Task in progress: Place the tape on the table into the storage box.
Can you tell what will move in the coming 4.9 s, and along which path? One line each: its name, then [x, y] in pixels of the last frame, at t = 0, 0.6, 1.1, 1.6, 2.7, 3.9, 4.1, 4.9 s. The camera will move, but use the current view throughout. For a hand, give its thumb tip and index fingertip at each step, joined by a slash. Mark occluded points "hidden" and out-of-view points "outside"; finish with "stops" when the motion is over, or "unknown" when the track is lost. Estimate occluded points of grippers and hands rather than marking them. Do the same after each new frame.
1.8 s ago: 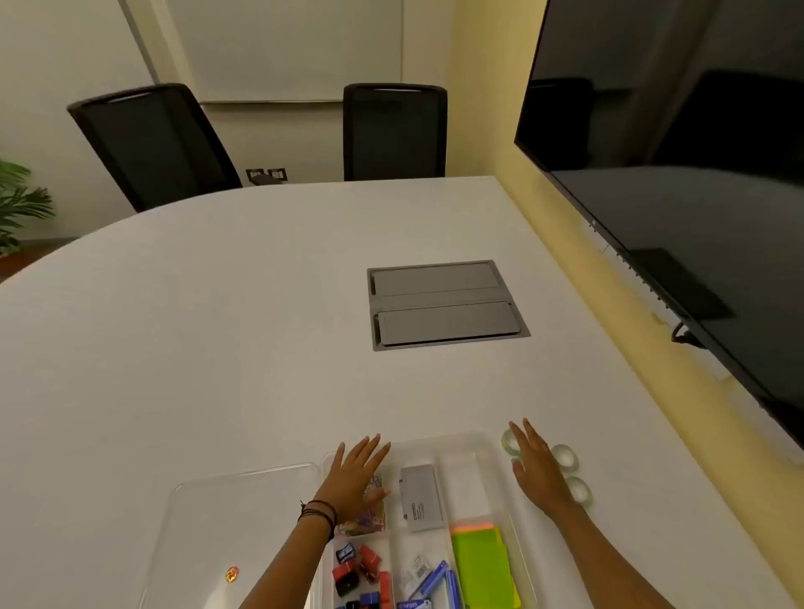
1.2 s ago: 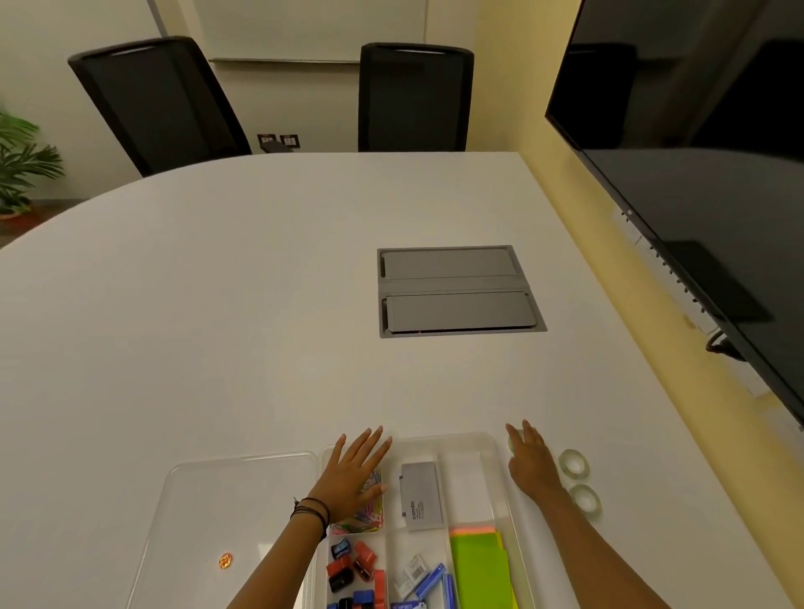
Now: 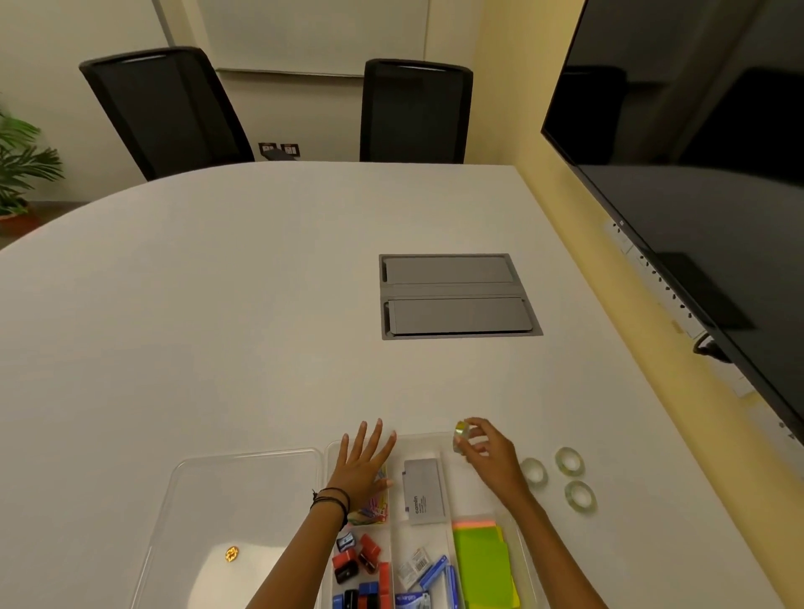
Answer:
clear tape roll: [462, 436] [454, 471] stops
clear tape roll: [533, 472] [533, 472] [533, 472] [530, 470] [529, 482] [519, 447] [490, 445] hidden
left hand: [398, 508]/[388, 425] [392, 476]/[401, 429] stops
right hand: [457, 439]/[462, 424] [446, 482]/[449, 453] [452, 475]/[448, 451] [518, 461]/[504, 449] [538, 508]/[520, 474] [525, 439]/[520, 433] [489, 437]/[485, 431] [475, 473]/[457, 458]

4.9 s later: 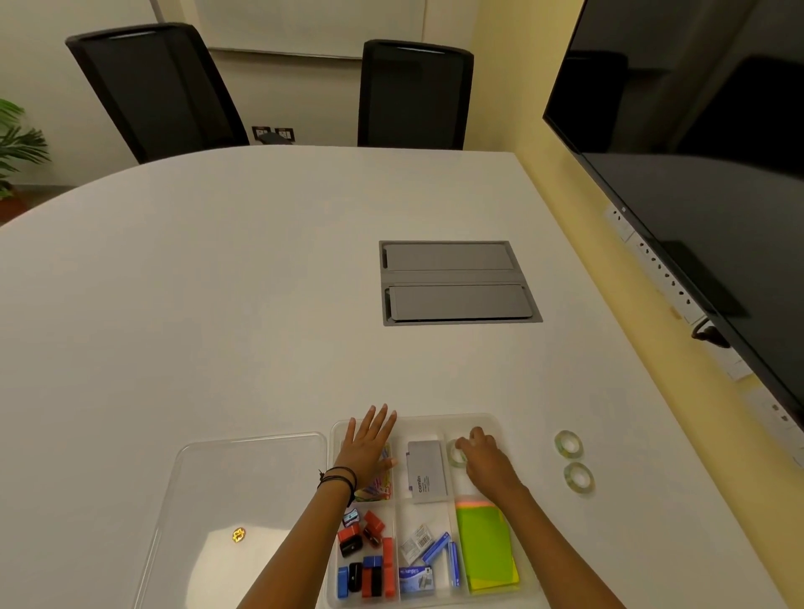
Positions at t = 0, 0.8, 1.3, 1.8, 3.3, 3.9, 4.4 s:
clear tape roll: [578, 477] [574, 478] [572, 479] [561, 487] [465, 476] stops
right hand: [477, 455]/[459, 441] [560, 477]/[554, 457] [573, 492]/[570, 464] [575, 503]/[557, 478] [458, 485]/[463, 460] [480, 463]/[473, 455] [566, 445]/[558, 431]

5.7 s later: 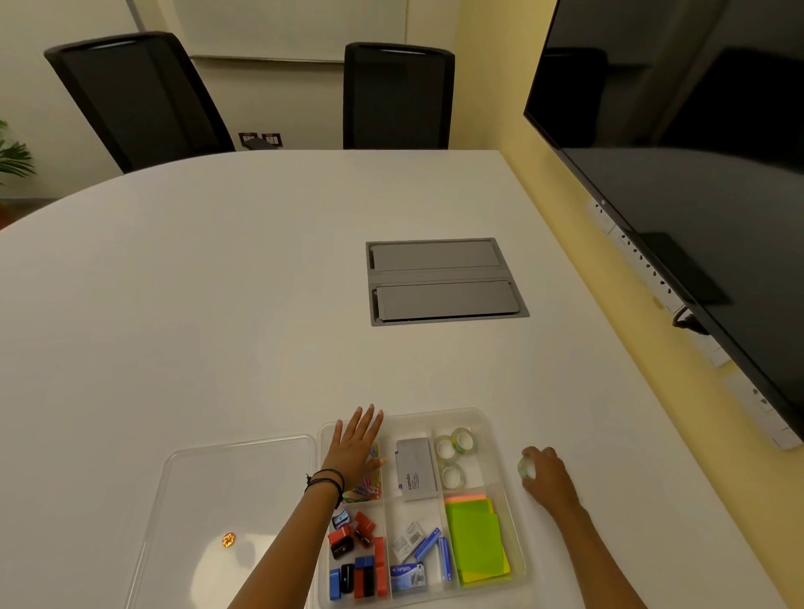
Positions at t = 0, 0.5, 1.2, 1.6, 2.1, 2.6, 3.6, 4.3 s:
clear tape roll: [464, 441] [464, 441] [464, 441] [460, 442] [452, 442] stops
clear tape roll: [526, 468] [480, 439] [462, 466] hidden hidden hidden hidden hidden
right hand: [527, 479]/[524, 454] [473, 450]/[475, 427] [462, 471]/[459, 447] [466, 446]/[459, 438] [452, 448]/[441, 433] [435, 456]/[436, 430] [454, 443]/[457, 422] [454, 465]/[460, 457]

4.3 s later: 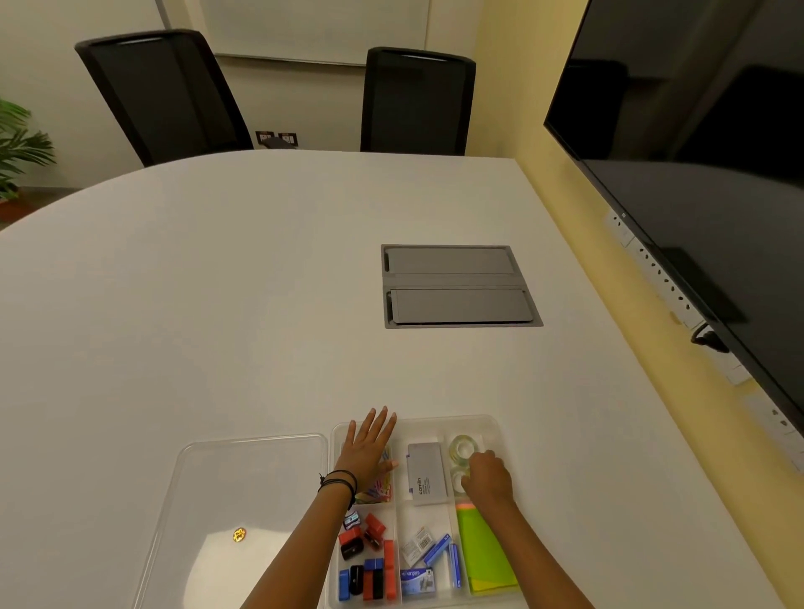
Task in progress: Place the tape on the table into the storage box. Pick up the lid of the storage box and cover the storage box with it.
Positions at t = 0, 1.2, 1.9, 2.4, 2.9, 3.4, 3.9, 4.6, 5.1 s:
clear plastic lid with red sticker: [239, 532] [239, 532] [239, 532] [239, 532] [239, 532] [239, 532] [250, 537] [251, 535] [223, 511]
left hand: [397, 458]/[391, 412] [396, 458]/[391, 412] [396, 457]/[391, 411] [396, 457]/[391, 412] [396, 456]/[392, 411] [335, 445]/[326, 407] [176, 577]/[145, 553] [144, 596]/[144, 593] [95, 556]/[97, 549]
right hand: [466, 472]/[471, 464] [472, 472]/[467, 478] [455, 479]/[475, 460] [458, 480]/[472, 458] [466, 459]/[479, 445] [370, 474]/[353, 467] [286, 563]/[278, 548] [287, 588]/[280, 573] [288, 536]/[276, 529]

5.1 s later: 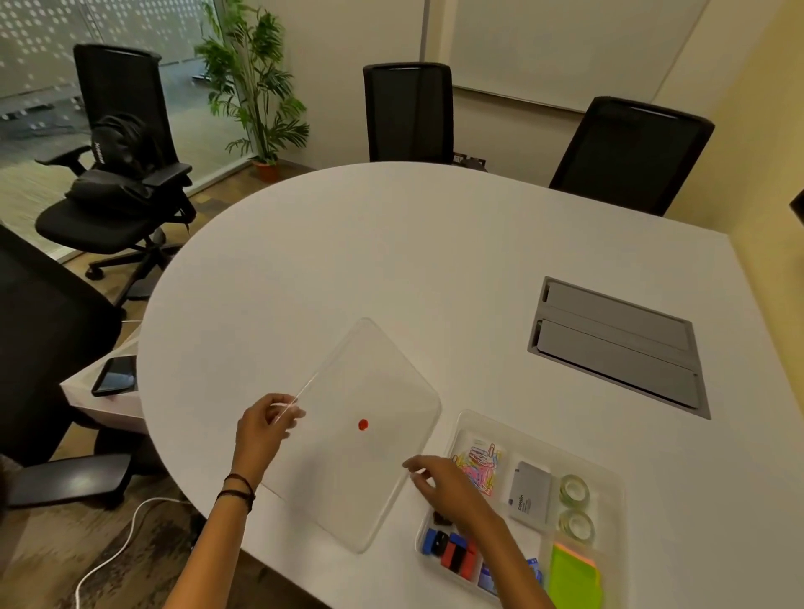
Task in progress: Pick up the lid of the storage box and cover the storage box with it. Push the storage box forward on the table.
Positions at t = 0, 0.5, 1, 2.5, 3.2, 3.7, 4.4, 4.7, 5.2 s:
clear plastic lid with red sticker: [361, 429] [424, 401] [505, 464] [524, 501] [523, 504] [521, 508] [519, 518] [518, 510] [516, 511]
left hand: [296, 407]/[298, 403] [353, 370]/[360, 355] [450, 384]/[461, 363] [471, 449]/[468, 432] [453, 459]/[451, 444] [454, 461]/[451, 444] [466, 401]/[465, 409] [465, 396]/[467, 403] [465, 394]/[467, 402]
right hand: [412, 469]/[401, 460] [547, 408]/[577, 381] [640, 472]/[629, 484] [625, 550]/[630, 547] [627, 549]/[625, 541] [617, 515]/[624, 487] [621, 460]/[617, 476] [617, 449]/[613, 464] [615, 450]/[603, 463]

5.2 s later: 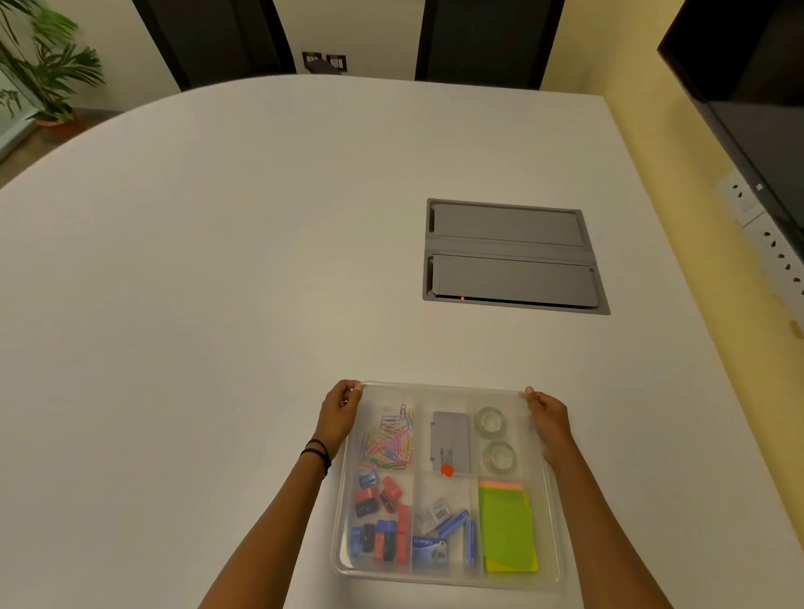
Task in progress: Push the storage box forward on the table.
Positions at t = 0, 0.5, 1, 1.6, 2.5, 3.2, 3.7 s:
left hand: [358, 385]/[364, 392] [358, 397]/[356, 403] [351, 441]/[351, 464] [350, 431]/[349, 449] [341, 490]/[347, 474] [344, 488]/[348, 473] [338, 499]/[348, 481]
right hand: [527, 389]/[519, 405] [533, 406]/[530, 426] [544, 464]/[538, 470] [540, 450]/[535, 458] [548, 513]/[547, 504] [545, 519]/[542, 511] [548, 525]/[542, 523]

